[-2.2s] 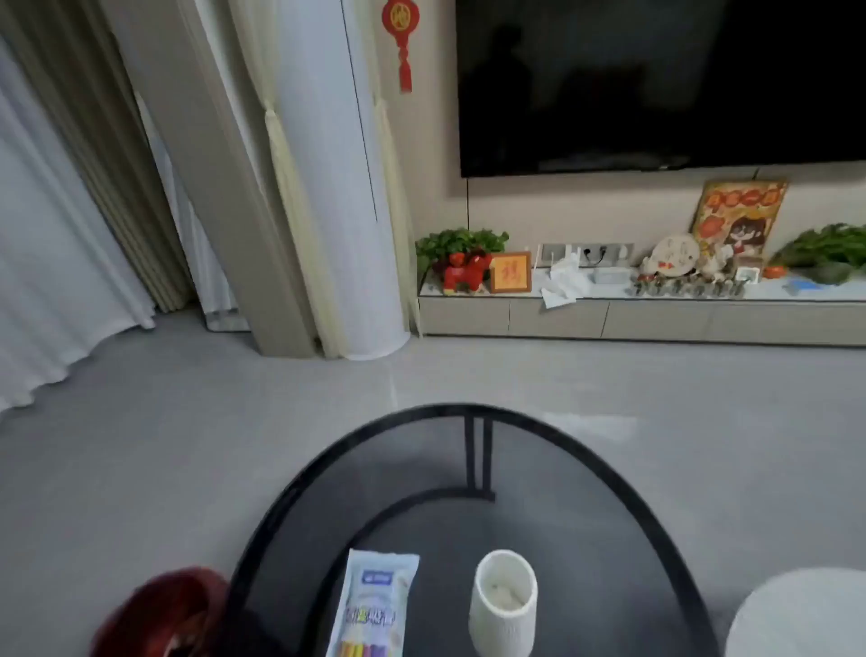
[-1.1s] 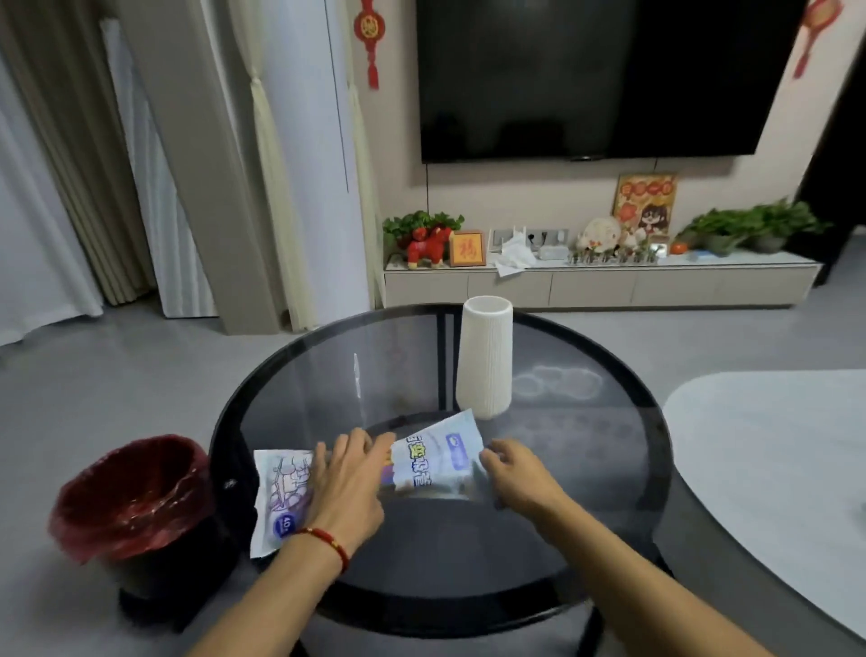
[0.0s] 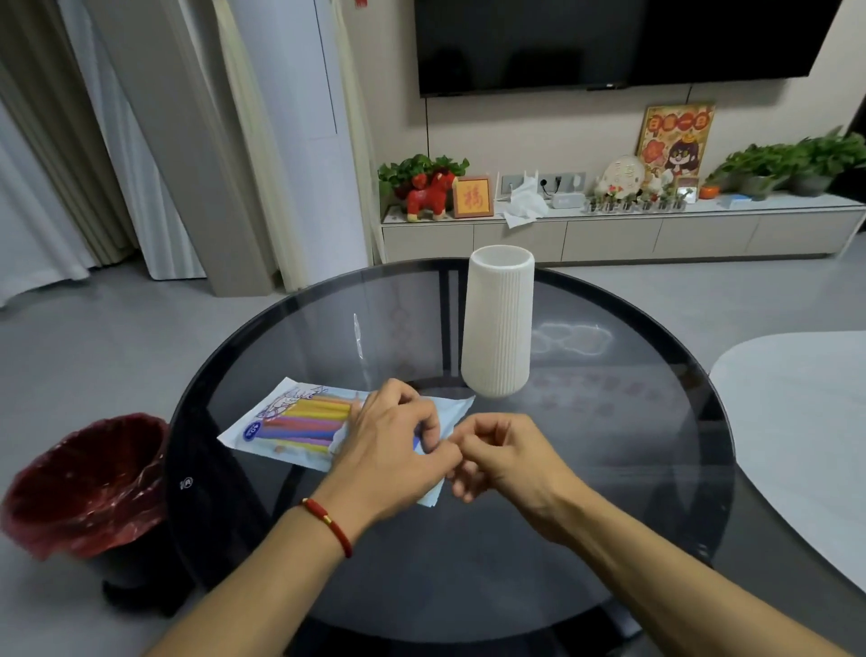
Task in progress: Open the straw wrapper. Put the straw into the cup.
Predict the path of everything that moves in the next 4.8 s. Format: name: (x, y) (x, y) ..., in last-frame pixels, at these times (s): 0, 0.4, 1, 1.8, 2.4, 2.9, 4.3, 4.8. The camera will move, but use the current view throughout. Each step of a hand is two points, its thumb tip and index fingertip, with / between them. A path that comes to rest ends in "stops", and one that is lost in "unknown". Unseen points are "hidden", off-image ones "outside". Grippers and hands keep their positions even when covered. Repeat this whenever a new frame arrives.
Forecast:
light blue plastic straw packet: (346, 431) (351, 440) (371, 445) (332, 453) (327, 459) (309, 460) (285, 471) (288, 471)
bunch of green, yellow and purple straws: hidden hidden hidden hidden (472, 443) (476, 434) (676, 358) (577, 359)
left hand: (448, 443)/(426, 451) (443, 440)/(430, 457) (467, 539)/(463, 398) (438, 490)/(442, 394) (433, 490)/(439, 404) (413, 493)/(421, 406) (462, 471)/(442, 466) (536, 466)/(522, 419)
right hand: (456, 445)/(446, 463) (461, 465)/(486, 469) (489, 443)/(502, 468) (452, 445)/(457, 439) (480, 426)/(486, 410) (509, 425)/(506, 420) (630, 342)/(619, 369) (551, 347)/(566, 381)

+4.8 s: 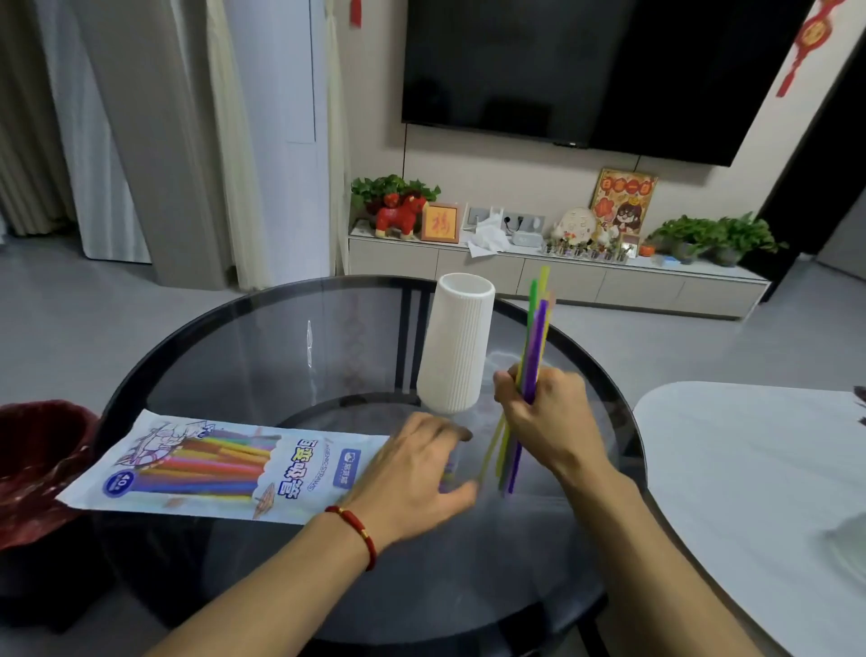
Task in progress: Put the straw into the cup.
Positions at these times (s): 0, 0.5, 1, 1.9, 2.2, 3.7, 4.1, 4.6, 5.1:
light blue plastic straw packet: (233, 469) (233, 469) (233, 469) (233, 469) (233, 469) (211, 466) (204, 474) (197, 475) (213, 479)
bunch of green, yellow and purple straws: (524, 383) (533, 393) (595, 356) (487, 256) (470, 276) stops
bunch of orange, yellow, purple and red straws: (408, 477) (408, 477) (408, 477) (408, 477) (408, 477) (402, 464) (419, 475) (439, 470) (478, 447)
left hand: (480, 477)/(471, 434) (496, 482)/(494, 442) (408, 448)/(411, 434) (409, 455)/(397, 421) (426, 503)/(402, 422) (376, 504)/(387, 446) (405, 483)/(381, 471) (417, 484)/(394, 477) (427, 465)/(404, 470)
right hand: (503, 370)/(513, 402) (491, 393)/(507, 423) (534, 348)/(527, 371) (461, 258)/(468, 268) (497, 253)/(534, 225) (437, 471)/(452, 469) (460, 482)/(451, 471) (499, 466)/(487, 465) (451, 426)/(439, 441)

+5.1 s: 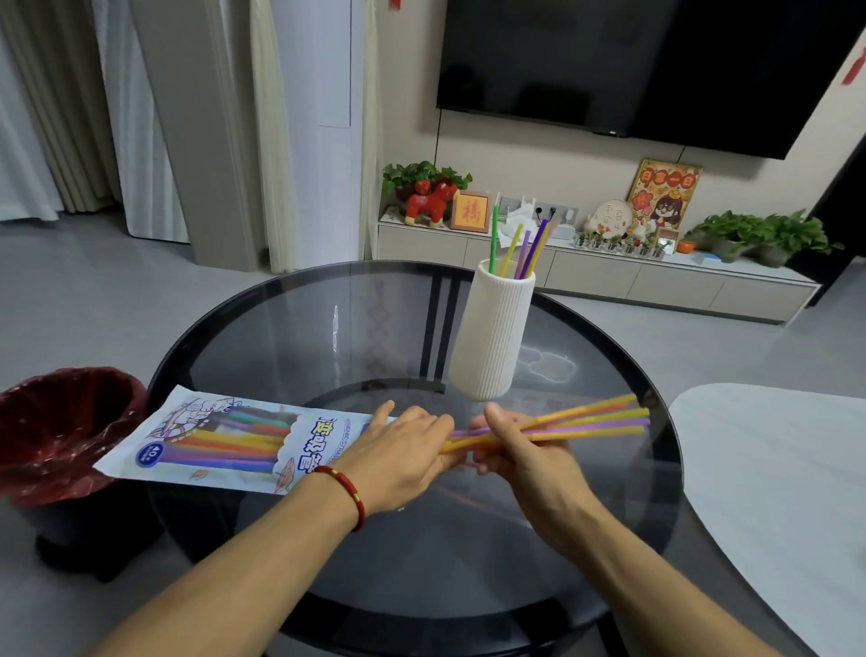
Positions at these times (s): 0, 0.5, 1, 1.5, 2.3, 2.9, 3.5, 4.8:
light blue plastic straw packet: (257, 446) (244, 452) (239, 451) (248, 454) stops
bunch of orange, yellow, purple and red straws: (521, 431) (686, 374) (610, 290) (642, 349) (641, 386) (573, 386) (568, 394) (665, 273)
left hand: (460, 448)/(437, 451) (448, 470)/(431, 457) (472, 477)/(453, 437) (518, 484)/(518, 477) (531, 405)/(532, 420) (581, 457)/(575, 452) (594, 462)/(562, 484) (433, 432)/(451, 410)
right hand: (487, 410)/(473, 425) (644, 351)/(623, 379) (569, 299)/(572, 326) (608, 342)/(595, 361) (615, 359)/(593, 360) (544, 397)/(556, 414) (545, 384)/(553, 406) (623, 253)/(609, 268)

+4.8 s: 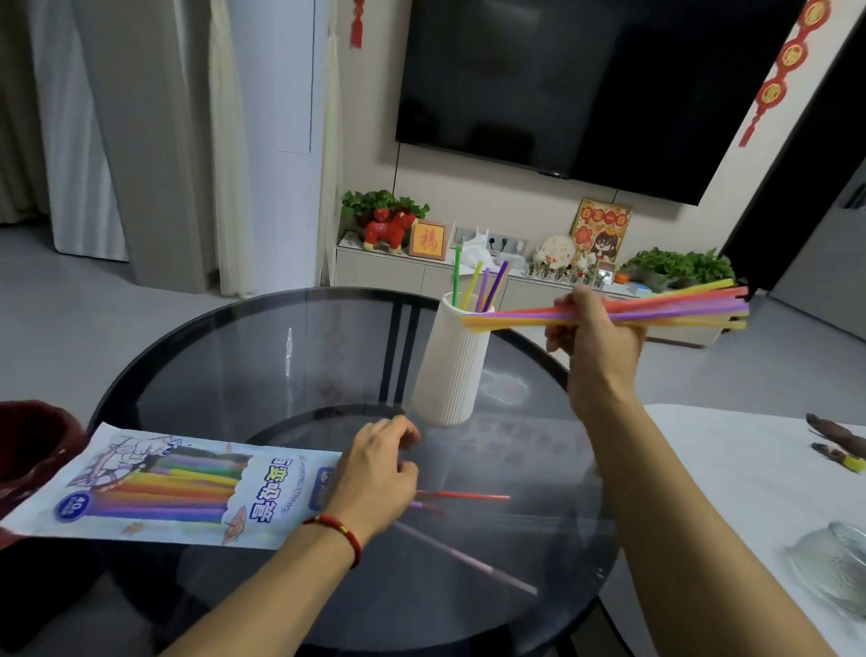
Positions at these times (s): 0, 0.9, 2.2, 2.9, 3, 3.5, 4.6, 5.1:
bunch of orange, yellow, purple and red straws: (606, 312) (474, 295) stops
bunch of red, pink, green, yellow and purple straws: (433, 504) (433, 504) (440, 499) (517, 436) (527, 404) (527, 350) (521, 402) (527, 411)
left hand: (401, 461)/(418, 439) (390, 478)/(382, 439) (364, 548)/(377, 445) (482, 444)/(465, 444) (504, 415)/(487, 421) (523, 395)/(520, 383) (409, 471)/(433, 444) (415, 477)/(437, 451)
right hand: (572, 293)/(560, 307) (465, 273)/(493, 236) (435, 497)/(452, 497) (540, 448)/(557, 480) (540, 429)/(550, 462) (491, 333)/(485, 323) (483, 362)/(481, 378) (507, 344)/(496, 369)

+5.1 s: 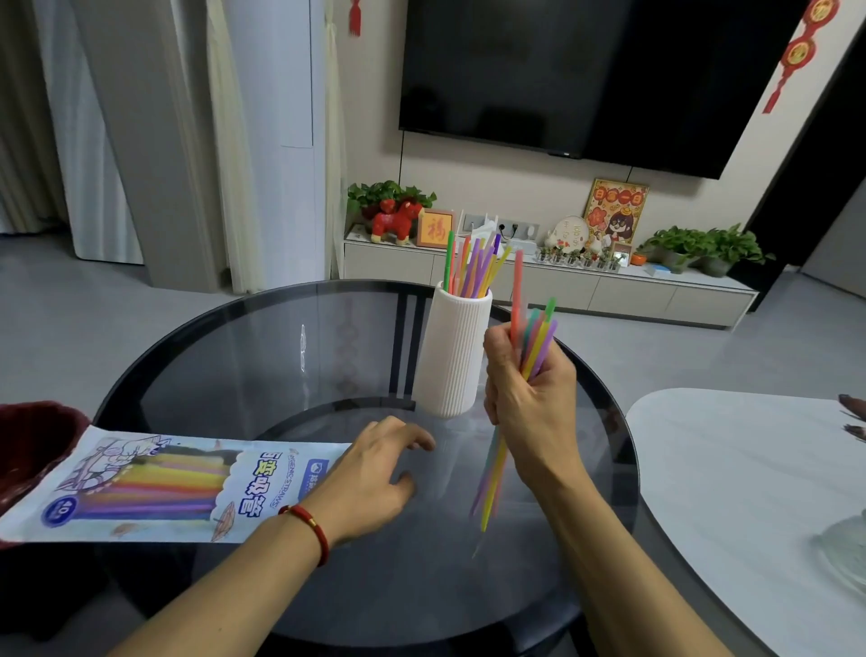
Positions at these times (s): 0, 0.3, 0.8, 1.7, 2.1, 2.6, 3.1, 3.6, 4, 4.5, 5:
light blue plastic straw packet: (187, 489) (187, 489) (187, 489) (187, 489) (187, 489) (195, 487) (246, 424) (253, 443) (230, 480) (228, 477) (246, 482)
bunch of red, pink, green, yellow and purple straws: (511, 400) (505, 409) (503, 407) (537, 217) (462, 279) (462, 279) hidden hidden hidden hidden hidden
bunch of yellow, blue, purple and orange straws: hidden hidden hidden hidden hidden hidden hidden hidden (421, 472) (459, 467) (488, 425)
left hand: (411, 470)/(434, 442) (429, 490)/(445, 441) (450, 482)/(445, 448) (406, 470)/(394, 443) (407, 487)/(390, 437) (352, 552)/(369, 421) (362, 509)/(395, 420) (371, 523)/(405, 418) (357, 551)/(383, 428) (399, 476)/(390, 466) (434, 469)/(422, 454)
right hand: (497, 329)/(489, 356) (471, 356)/(481, 401) (479, 370)/(472, 416) (522, 217)/(507, 246) (470, 226)/(509, 194) (484, 288)/(476, 274) (387, 477)/(384, 457) (396, 476)/(383, 480) (457, 471)/(450, 458) (523, 469)/(508, 438) (454, 423)/(436, 449)

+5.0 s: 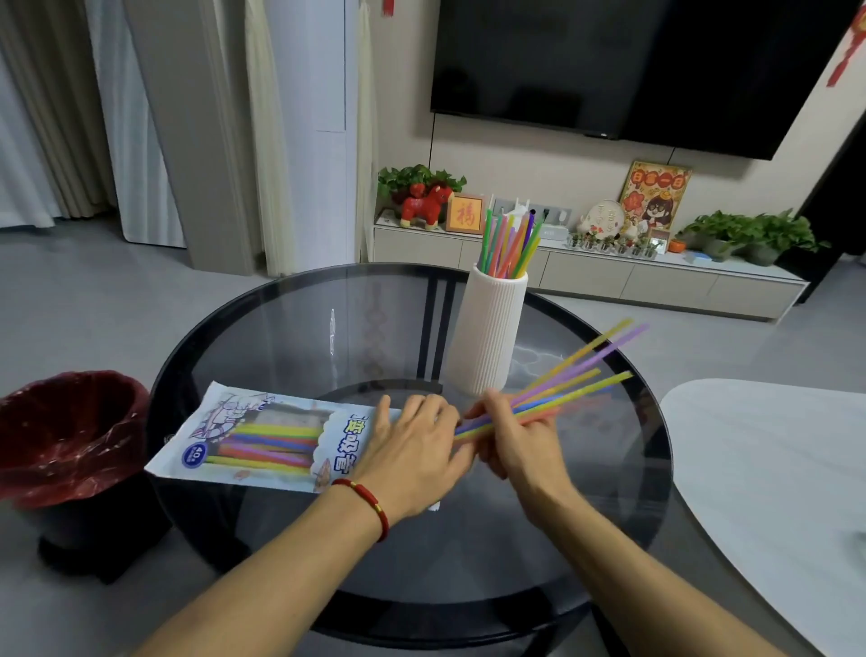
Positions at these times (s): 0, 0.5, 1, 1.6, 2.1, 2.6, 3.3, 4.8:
light blue plastic straw packet: (295, 444) (273, 452) (275, 450) (275, 450) (275, 450) (275, 450) (277, 443) (281, 453)
bunch of yellow, blue, purple and orange straws: (521, 404) (551, 363) (568, 375) (588, 172) (510, 251) (506, 262) stops
left hand: (468, 443)/(456, 429) (437, 473)/(438, 445) (437, 476)/(433, 447) (440, 469)/(436, 441) (439, 469)/(435, 442) (439, 473)/(429, 418) (411, 529)/(420, 407) (423, 509)/(433, 414)
right hand: (487, 400)/(470, 424) (519, 380)/(525, 409) (516, 395)/(516, 417) (530, 214)/(529, 241) (490, 202)/(524, 207) (514, 180)/(548, 110) (490, 411)/(483, 400) (475, 465)/(470, 460)

